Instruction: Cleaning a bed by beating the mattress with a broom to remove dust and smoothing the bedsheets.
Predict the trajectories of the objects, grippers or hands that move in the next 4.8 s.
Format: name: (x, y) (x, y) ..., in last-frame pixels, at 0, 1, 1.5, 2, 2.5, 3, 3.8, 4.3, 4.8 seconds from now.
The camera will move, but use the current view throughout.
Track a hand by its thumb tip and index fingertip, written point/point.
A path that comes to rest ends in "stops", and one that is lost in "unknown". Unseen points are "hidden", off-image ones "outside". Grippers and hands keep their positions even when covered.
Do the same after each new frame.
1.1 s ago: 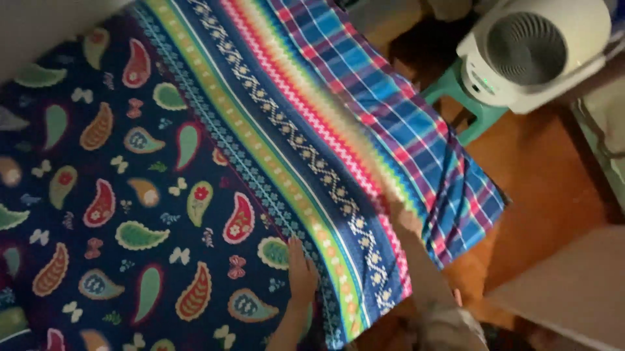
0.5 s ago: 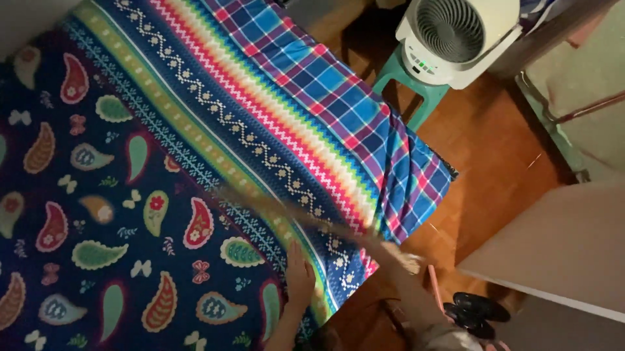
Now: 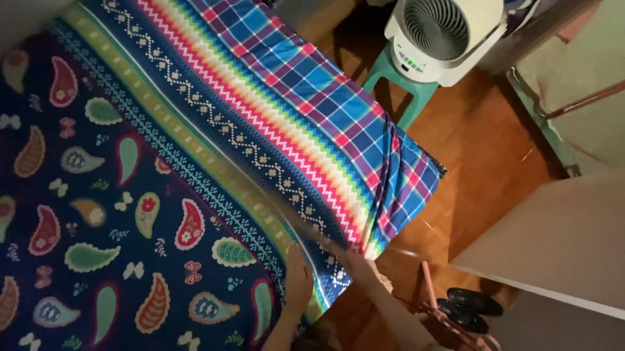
brown stick broom: (298, 222) (252, 226) (197, 195) (300, 104) (56, 296) (88, 120) (272, 121) (359, 126) (349, 173)
left hand: (306, 264)/(300, 244) (257, 251)/(242, 236) (216, 259)/(197, 254) (195, 272)/(174, 267) (157, 280)/(135, 280) (170, 270)/(150, 267) (246, 248)/(233, 234) (259, 255)/(247, 240) (292, 255)/(285, 234)
right hand: (363, 257)/(346, 253) (316, 219)/(314, 219) (256, 224)/(262, 222) (300, 154)/(306, 148) (166, 259)/(171, 254) (161, 145)/(166, 139) (299, 178)/(299, 166) (358, 184)/(363, 191) (379, 221)/(385, 234)

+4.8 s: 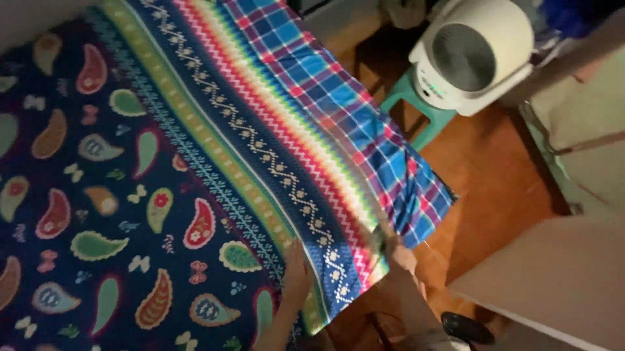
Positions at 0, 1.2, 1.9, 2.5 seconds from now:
brown stick broom: (366, 185) (331, 237) outside outside
left hand: (306, 261)/(301, 239) (255, 339)/(254, 317) outside/(122, 350) outside
right hand: (392, 236)/(395, 249) (308, 287)/(321, 289) outside/(175, 315) outside

